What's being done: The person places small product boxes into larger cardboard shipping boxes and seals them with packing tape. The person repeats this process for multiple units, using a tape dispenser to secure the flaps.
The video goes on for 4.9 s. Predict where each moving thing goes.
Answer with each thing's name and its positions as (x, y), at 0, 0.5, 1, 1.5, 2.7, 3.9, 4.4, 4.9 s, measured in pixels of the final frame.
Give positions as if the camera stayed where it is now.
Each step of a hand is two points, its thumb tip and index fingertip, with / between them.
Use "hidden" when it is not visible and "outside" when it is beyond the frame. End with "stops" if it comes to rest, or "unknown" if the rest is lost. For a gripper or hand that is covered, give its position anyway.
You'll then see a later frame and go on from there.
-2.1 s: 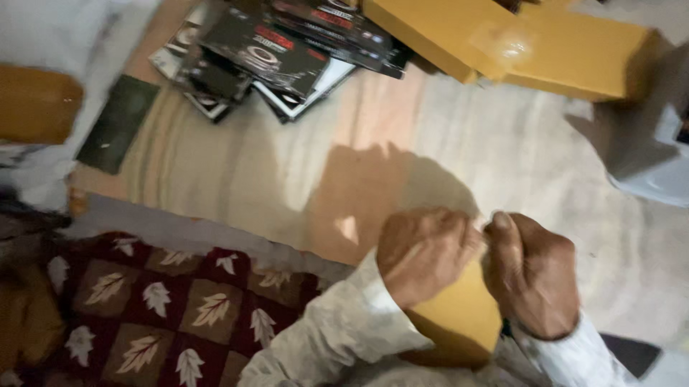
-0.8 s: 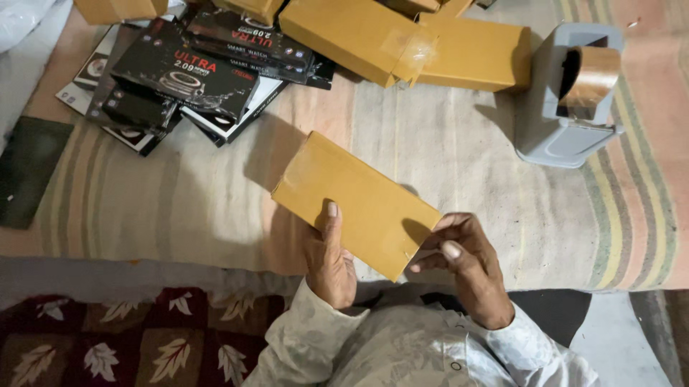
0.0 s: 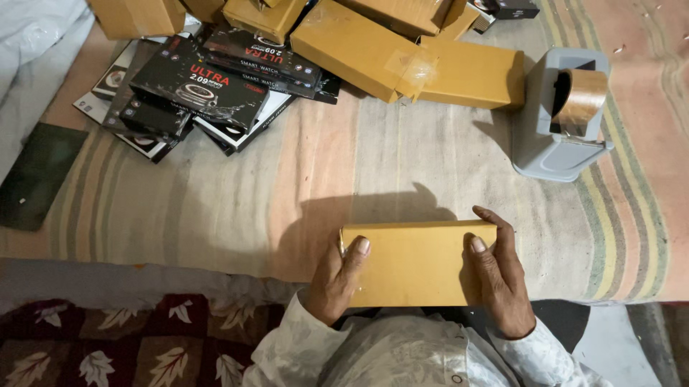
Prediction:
brown cardboard shipping box: (418, 264) (399, 276) (429, 152) (426, 159) (467, 185) (666, 103) stops
brown cardboard shipping box: (355, 49) (355, 49) (355, 49) (355, 49) (355, 49) (345, 22) (371, 145) (404, 172)
left hand: (361, 243)/(374, 230) (349, 229)/(355, 229) (408, 135)/(375, 106) (426, 122)/(410, 114) (356, 128)/(365, 122) (382, 129)/(380, 126) (291, 177)/(290, 161) (269, 120)/(232, 77)
right hand: (479, 240)/(480, 213) (454, 259)/(445, 248) (470, 138)/(500, 108) (444, 139)/(450, 125) (547, 190)/(536, 188) (410, 64)/(425, 59) (468, 185)/(459, 173) (494, 198)/(487, 179)

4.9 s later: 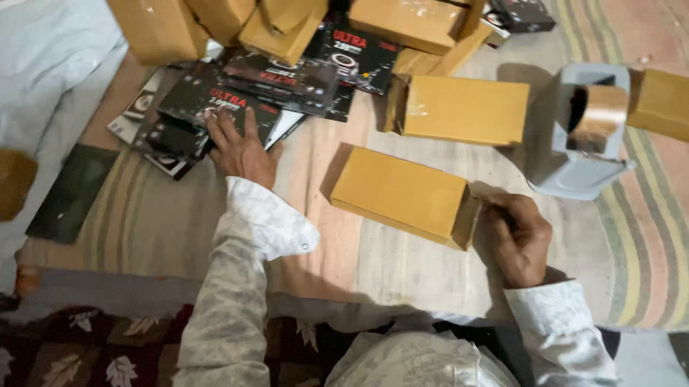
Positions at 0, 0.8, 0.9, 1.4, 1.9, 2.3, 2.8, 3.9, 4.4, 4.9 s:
brown cardboard shipping box: (402, 196) (450, 184) (450, 184) (428, 213) (383, 234) (417, 234) (501, 260) (470, 268) (482, 290) (473, 284)
black Ultra smartwatch box: (217, 108) (442, 214) (473, 225) (621, 270) (542, 273) (511, 223) (516, 204) (593, 234) (668, 235) (598, 245)
left hand: (280, 146)/(245, 109) (493, 263)/(496, 241) (555, 311)/(518, 264) (494, 208)/(464, 178) (447, 219)/(430, 212) (398, 186)/(392, 184) (471, 236)/(448, 242) (429, 219)/(433, 220) (468, 226)/(464, 232) (453, 217)/(452, 230)
right hand: (500, 219)/(491, 200) (473, 292)/(505, 241) (493, 274)/(508, 246) (679, 278)/(673, 263) (589, 246)/(572, 245) (539, 234)/(544, 207) (549, 253)/(562, 207) (617, 244)/(610, 233) (642, 271)/(656, 254) (557, 280)/(573, 248)

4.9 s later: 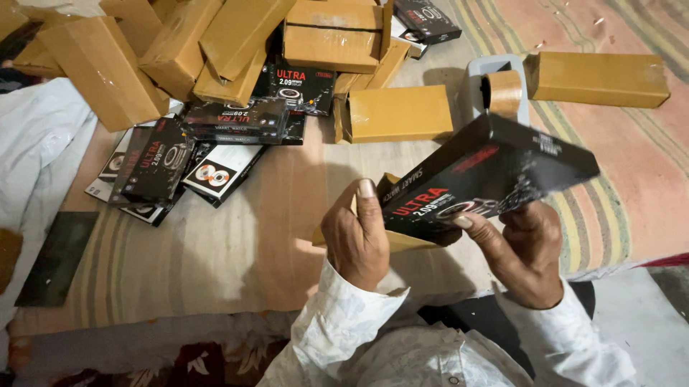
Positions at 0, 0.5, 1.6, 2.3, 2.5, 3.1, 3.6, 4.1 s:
brown cardboard shipping box: (395, 234) (382, 228) (393, 224) (383, 224) (386, 225) (390, 228) (384, 219) (370, 217)
black Ultra smartwatch box: (479, 181) (384, 215) (389, 224) hidden hidden hidden hidden hidden
left hand: (366, 184)/(378, 199) (326, 181)/(351, 206) (360, 214)/(363, 208) (350, 201)/(360, 186) (357, 203)/(363, 189) (379, 208)/(389, 197) (360, 224)/(375, 214) (365, 226)/(362, 191)
right hand: (460, 217)/(465, 188) (415, 230)/(420, 196) (433, 217)/(411, 188) (421, 225)/(401, 207) (422, 230)/(403, 208) (431, 217)/(410, 201) (392, 231)/(400, 205) (390, 237)/(368, 211)

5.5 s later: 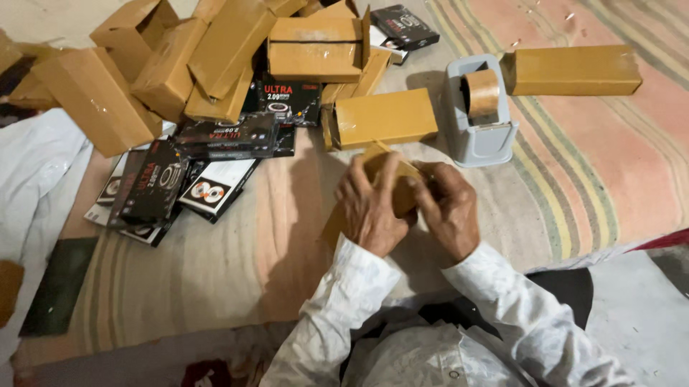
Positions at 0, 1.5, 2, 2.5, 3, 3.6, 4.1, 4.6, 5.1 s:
brown cardboard shipping box: (377, 193) (379, 188) (378, 186) (347, 213) (347, 216) (373, 195) (368, 183) (369, 184) (361, 196)
strip of clear packing tape: hidden (486, 130) (482, 152) (429, 219) (405, 218) (396, 178) (367, 158) (371, 172) (362, 189)
left hand: (402, 218)/(394, 154) (462, 153)/(431, 141) (465, 154)/(432, 140) (416, 244)/(399, 182) (416, 255)/(386, 183) (420, 207)/(356, 151) (351, 170)/(339, 152) (347, 184)/(336, 167) (329, 187)/(328, 177)
right hand: (414, 184)/(419, 169) (491, 131)/(492, 147) (477, 154)/(477, 164) (433, 208)/(443, 220) (407, 220)/(425, 214) (400, 206)/(405, 180) (384, 181)/(380, 152) (365, 179)/(384, 162) (397, 171)/(393, 161)

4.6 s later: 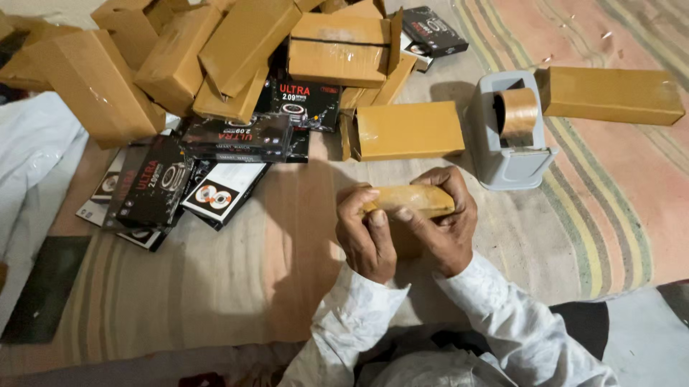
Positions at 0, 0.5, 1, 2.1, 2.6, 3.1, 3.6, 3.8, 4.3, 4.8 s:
brown cardboard shipping box: (405, 212) (395, 224) (394, 222) (397, 221) (402, 218) (408, 225) (403, 225) (401, 227) (398, 215) (398, 224)
strip of clear packing tape: (407, 198) (397, 216) hidden hidden hidden hidden hidden hidden hidden hidden
left hand: (381, 211)/(369, 190) (361, 213)/(360, 201) (402, 211)/(387, 173) (365, 199)/(361, 194) (385, 216)/(387, 194) (394, 198)/(384, 198) (407, 242)/(389, 194) (418, 261)/(389, 200) (417, 245)/(385, 199) (419, 257)/(386, 204)
right hand: (400, 205)/(421, 187) (436, 199)/(431, 188) (417, 214)/(403, 192) (381, 209)/(385, 201) (396, 208)/(401, 195) (434, 209)/(439, 198) (404, 264)/(421, 202) (405, 258)/(420, 200) (407, 254)/(410, 198) (402, 260)/(410, 201)

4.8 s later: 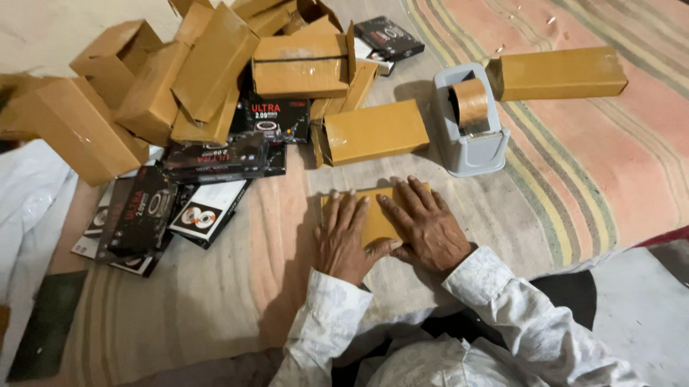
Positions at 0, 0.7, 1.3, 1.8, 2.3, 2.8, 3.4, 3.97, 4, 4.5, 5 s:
brown cardboard shipping box: (376, 217) (379, 213) (376, 213) (375, 213) (377, 214) (379, 210) (376, 218) (504, 106) (526, 82) (558, 65) (558, 65)
left hand: (399, 246)/(364, 200) (382, 211)/(362, 179) (393, 233)/(370, 190) (387, 247)/(375, 209) (368, 230)/(351, 200) (377, 246)/(361, 205) (361, 235)/(325, 201) (367, 246)/(347, 220) (366, 246)/(351, 222) (360, 251)/(348, 231) (321, 151)/(323, 160)
right hand: (383, 250)/(382, 193) (377, 251)/(383, 186) (379, 247)/(392, 186) (394, 248)/(389, 210) (397, 241)/(400, 205) (401, 243)/(399, 202) (435, 225)/(416, 198) (581, 150)/(595, 124) (603, 136)/(617, 110) (558, 147)/(558, 135) (426, 223)/(424, 211)

